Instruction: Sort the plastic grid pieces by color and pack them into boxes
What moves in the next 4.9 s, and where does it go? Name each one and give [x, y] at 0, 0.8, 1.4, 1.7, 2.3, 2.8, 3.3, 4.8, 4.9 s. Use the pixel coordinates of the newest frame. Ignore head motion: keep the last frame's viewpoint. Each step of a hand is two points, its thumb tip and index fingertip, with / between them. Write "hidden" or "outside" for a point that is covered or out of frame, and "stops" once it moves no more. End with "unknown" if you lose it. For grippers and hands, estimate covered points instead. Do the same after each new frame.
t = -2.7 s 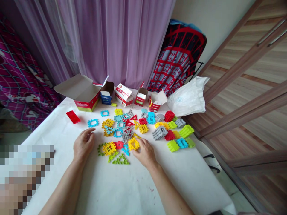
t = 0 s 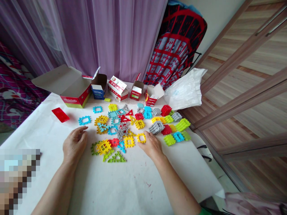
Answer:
yellow square frame piece: [142, 138] [143, 138] [143, 141] [161, 116] [158, 118] stops
yellow window grid piece: [104, 147] [104, 147] [104, 147] [104, 147] [104, 147] [104, 147] [104, 147] [104, 128] [104, 128]
red round gear piece: [114, 143] [114, 143] [114, 143] [114, 143] [114, 143] [114, 143] [114, 143] [115, 132] [115, 132]
blue triangle piece: [122, 147] [122, 147] [122, 147] [122, 147] [122, 147] [122, 147] [122, 147] [122, 142] [121, 141]
green square frame piece: [95, 149] [95, 149] [95, 149] [95, 149] [95, 149] [95, 149] [95, 149] [96, 130] [96, 130]
green triangle piece: [117, 158] [117, 158] [117, 158] [117, 158] [117, 158] [117, 158] [117, 158] [112, 137] [112, 138]
lime green narrow triangle piece: [108, 155] [108, 155] [108, 155] [108, 155] [108, 155] [108, 155] [108, 155] [108, 136] [108, 135]
right hand: [139, 143]/[143, 134] [147, 142]/[146, 137] [147, 145]/[143, 140] [162, 123]/[158, 115] [163, 122]/[157, 117] [162, 122]/[156, 117] [154, 123]/[150, 121] [131, 144]/[130, 137] [131, 143]/[130, 137]

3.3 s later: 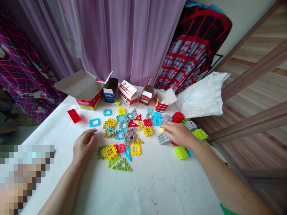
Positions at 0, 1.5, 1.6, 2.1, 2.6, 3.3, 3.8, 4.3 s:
yellow square frame piece: [136, 149] [138, 147] [137, 146] [138, 149] [143, 151] [145, 153] [177, 122] hidden
yellow window grid piece: [110, 152] [112, 131] stops
red round gear piece: [120, 148] [123, 137] stops
blue triangle piece: [128, 154] [128, 148] stops
green square frame piece: [102, 153] [104, 133] stops
green triangle piece: [122, 166] [119, 142] [119, 143] hidden hidden [117, 141] stops
lime green narrow triangle piece: [113, 161] [115, 140] [115, 140] hidden hidden hidden hidden hidden
left hand: [94, 135]/[97, 131] [107, 148]/[109, 140] [112, 152]/[115, 143] [126, 154]/[128, 145] [123, 154]/[125, 143] [110, 146]/[111, 137] [108, 144]/[107, 134] [110, 145]/[108, 135]
right hand: [164, 132]/[159, 129] [137, 151]/[136, 144] [137, 151]/[137, 144] [140, 154]/[138, 143] [145, 155]/[142, 145] [144, 157]/[148, 146] [176, 125]/[183, 118] unknown

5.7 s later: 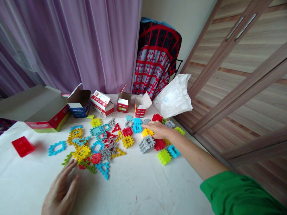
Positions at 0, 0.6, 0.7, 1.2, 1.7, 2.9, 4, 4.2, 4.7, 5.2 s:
yellow window grid piece: [82, 153] [82, 153] [82, 153] [82, 153] [82, 153] [82, 153] [90, 167] [98, 168] [97, 170] [146, 128]
left hand: [78, 176]/[77, 162] [79, 176]/[78, 162] [79, 176]/[78, 162] [78, 176]/[79, 163] [79, 176]/[79, 162] [56, 176]/[61, 168] [77, 174]/[83, 165] [77, 173]/[80, 165] [55, 174]/[60, 163] [58, 174]/[62, 163]
right hand: [152, 136]/[142, 126] [153, 136]/[143, 125] [153, 136]/[143, 125] [153, 136]/[143, 125] [153, 136]/[142, 125] [81, 163]/[87, 152] [93, 165]/[93, 168] [104, 168]/[103, 169] [96, 179]/[94, 164] [149, 135]/[140, 125]

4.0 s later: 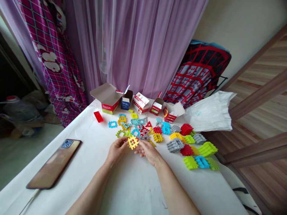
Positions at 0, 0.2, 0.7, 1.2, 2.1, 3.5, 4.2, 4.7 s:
yellow window grid piece: [133, 142] [136, 146] [135, 146] [179, 130] [178, 135] stops
mustard yellow grid piece: hidden hidden hidden hidden hidden [126, 128] [129, 133] [131, 137]
left hand: [129, 142]/[129, 139] [127, 142]/[127, 138] [117, 136]/[116, 133] [119, 137]/[117, 133] [125, 137]/[121, 134] [114, 135]/[115, 132] [114, 135]/[115, 132] [121, 135]/[120, 130]
right hand: [137, 141]/[135, 144] [141, 147]/[139, 148] [135, 152]/[134, 142] [180, 137]/[173, 126] [183, 139]/[174, 131] [131, 123]/[131, 121] [129, 125]/[129, 127] [133, 131]/[130, 133]

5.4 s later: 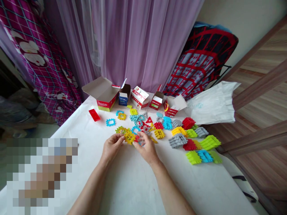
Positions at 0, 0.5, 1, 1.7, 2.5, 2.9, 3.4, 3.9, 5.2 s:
mustard yellow grid piece: [130, 137] [131, 138] [131, 140] [145, 139] [160, 132] stops
mustard yellow window grid piece: [122, 116] [122, 116] [122, 116] [122, 116] [122, 116] [122, 116] [122, 116] [122, 116] [142, 137]
left hand: [126, 136]/[125, 136] [126, 137]/[125, 137] [128, 139]/[127, 135] [124, 135]/[124, 134] [120, 135]/[120, 132] [121, 135]/[120, 132] [121, 135]/[120, 132] [112, 133]/[111, 129] [113, 133]/[112, 129]
right hand: [134, 142]/[136, 133] [132, 144]/[136, 136] [135, 145]/[136, 137] [145, 145]/[149, 139] [161, 137]/[166, 134] [161, 136]/[165, 134] [160, 136]/[166, 134] [137, 123]/[134, 120] [144, 141]/[142, 134]

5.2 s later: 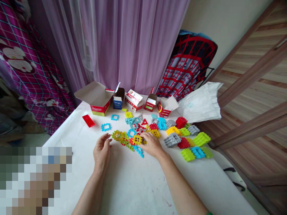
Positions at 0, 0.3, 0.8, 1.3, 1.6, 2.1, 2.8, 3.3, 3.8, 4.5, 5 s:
mustard yellow window grid piece: [138, 140] [137, 139] [142, 135] [156, 133] stops
mustard yellow frame piece: [119, 136] [119, 136] [119, 136] [119, 136] [119, 136] [119, 136] [118, 136] [132, 136] [141, 141] [140, 143] [143, 143]
right hand: [141, 144]/[138, 137] [140, 144]/[138, 136] [144, 140]/[146, 133] [157, 136]/[161, 132] [157, 136]/[161, 132] [157, 136]/[161, 133] [118, 142]/[118, 135] [133, 139]/[130, 131] [146, 143]/[138, 134] [142, 148]/[142, 140] [143, 148]/[146, 142]

